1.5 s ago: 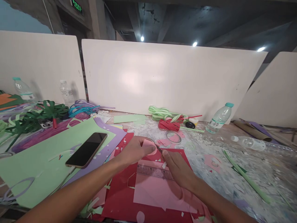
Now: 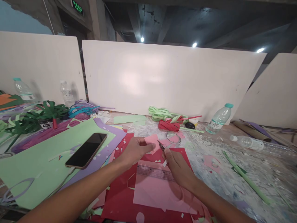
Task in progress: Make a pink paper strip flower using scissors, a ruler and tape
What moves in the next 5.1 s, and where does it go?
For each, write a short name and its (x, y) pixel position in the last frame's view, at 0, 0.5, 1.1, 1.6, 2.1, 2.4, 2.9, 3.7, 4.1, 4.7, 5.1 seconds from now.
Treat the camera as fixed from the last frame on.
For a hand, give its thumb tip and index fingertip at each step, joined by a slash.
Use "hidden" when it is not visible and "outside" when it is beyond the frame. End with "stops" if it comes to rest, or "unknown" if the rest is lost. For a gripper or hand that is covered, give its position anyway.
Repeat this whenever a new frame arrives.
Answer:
small thread-snip scissors: (162, 147) (162, 147) (161, 147) (161, 147) (161, 148) (161, 148) (161, 149) (160, 148) (160, 149) (168, 139) (173, 145)
left hand: (157, 146)/(153, 150) (157, 144)/(154, 149) (155, 143)/(154, 149) (155, 143)/(151, 150) (156, 143)/(152, 151) (156, 143)/(152, 150) (156, 142)/(154, 149) (158, 144)/(153, 151) (158, 146)/(154, 153) (153, 141)/(146, 150) (155, 144)/(149, 153)
right hand: (166, 147)/(170, 163) (166, 147)/(170, 163) (165, 148)/(170, 164) (165, 148)/(170, 164) (165, 148)/(170, 164) (165, 148)/(170, 164) (164, 149)/(169, 165) (165, 149)/(167, 165) (164, 149)/(167, 165) (168, 143)/(171, 154) (162, 150)/(164, 155)

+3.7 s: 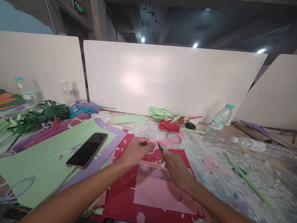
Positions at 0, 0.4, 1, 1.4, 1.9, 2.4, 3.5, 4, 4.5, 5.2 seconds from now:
small thread-snip scissors: (161, 149) (161, 149) (169, 140) (174, 145) (171, 147) (170, 147) (168, 152) (167, 151) (167, 151) (169, 143)
small pink paper cutout: (153, 144) (154, 146) (153, 144) (156, 146) (157, 148) (158, 150) (158, 152) stops
left hand: (158, 144)/(154, 151) (159, 146)/(155, 153) (153, 141)/(147, 150) (156, 144)/(149, 153) (159, 148)/(159, 156) (158, 151)/(160, 159) (159, 156)/(159, 163) (158, 155)/(154, 164) (158, 154)/(155, 163) (155, 150)/(158, 157)
right hand: (165, 149)/(168, 165) (165, 149)/(168, 165) (169, 143)/(171, 155) (163, 150)/(165, 155) (161, 151)/(162, 155) (161, 150)/(163, 155) (161, 153)/(161, 157) (161, 152)/(165, 160) (160, 154)/(166, 161) (163, 146)/(174, 156)

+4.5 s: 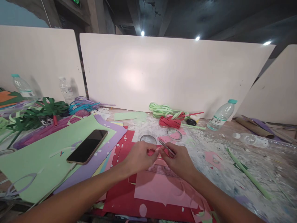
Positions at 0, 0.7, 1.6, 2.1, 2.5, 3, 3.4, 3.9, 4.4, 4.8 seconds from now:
small thread-snip scissors: (168, 147) (169, 139) (171, 141) (169, 141) (169, 143) (175, 140) (166, 142) (164, 144) (164, 142) (168, 141)
small pink paper cutout: (158, 149) (158, 148) (155, 145) (155, 145) (154, 144) (154, 140) (157, 142) (156, 141) (155, 143) (158, 143)
left hand: (158, 150)/(155, 159) (155, 146)/(158, 153) (154, 145)/(158, 148) (156, 141)/(160, 147) (155, 140)/(159, 145) (155, 136)/(157, 139) (157, 137)/(159, 142) (157, 136)/(159, 141) (156, 136)/(157, 144) (158, 139)/(156, 137)
right hand: (160, 150)/(166, 157) (163, 142)/(175, 152) (160, 147)/(157, 147) (160, 149)/(156, 145) (160, 150)/(155, 144) (167, 141)/(162, 140) (166, 146)/(165, 149) (165, 147)/(164, 146) (166, 146)/(165, 145) (164, 145)/(163, 144)

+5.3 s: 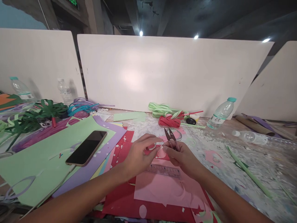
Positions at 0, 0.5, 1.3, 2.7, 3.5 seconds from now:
small thread-snip scissors: (171, 139) (170, 145) (167, 140) (163, 149) (163, 149)
left hand: (158, 147)/(164, 142) (161, 149)/(164, 152) (154, 145)/(158, 149) (155, 145)/(158, 151) (156, 146)/(156, 152)
right hand: (163, 146)/(174, 154) (164, 148)/(173, 156) (171, 139)/(164, 145) (167, 151)/(164, 149) (167, 151)/(164, 150)

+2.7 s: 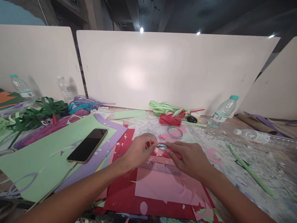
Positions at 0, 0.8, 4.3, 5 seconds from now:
small thread-snip scissors: (164, 147) (164, 147) (166, 145) (171, 137)
small pink paper cutout: (159, 151) (158, 151) (149, 139) (150, 136)
left hand: (156, 143)/(158, 149) (156, 144)/(157, 150) (108, 173)/(112, 163) (151, 135)/(148, 139)
right hand: (168, 149)/(165, 147) (168, 149)/(165, 148) (171, 149)/(163, 139) (173, 143)/(173, 142)

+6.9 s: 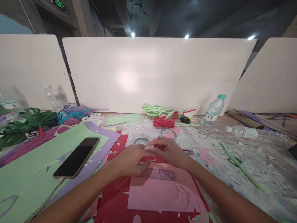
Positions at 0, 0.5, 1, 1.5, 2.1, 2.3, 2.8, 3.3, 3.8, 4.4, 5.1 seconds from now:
small thread-snip scissors: (187, 152) (173, 144) (162, 133) (168, 141) (161, 147) (157, 147) (154, 146) (152, 144) (151, 145) (154, 145) (159, 139)
thin white tape roll: (142, 142) (144, 142) (143, 131) (152, 137) (150, 147) (148, 145) (139, 149) (145, 153) (146, 155) (146, 155) (150, 161)
right hand: (154, 146)/(149, 146) (176, 149)/(176, 148) (162, 134)/(162, 136) (157, 144)/(164, 148) (154, 151)/(162, 153) (150, 152)/(160, 154) (153, 147)/(158, 151) (153, 147)/(151, 149) (154, 147)/(152, 147) (155, 148)/(152, 145) (155, 145)/(167, 152)

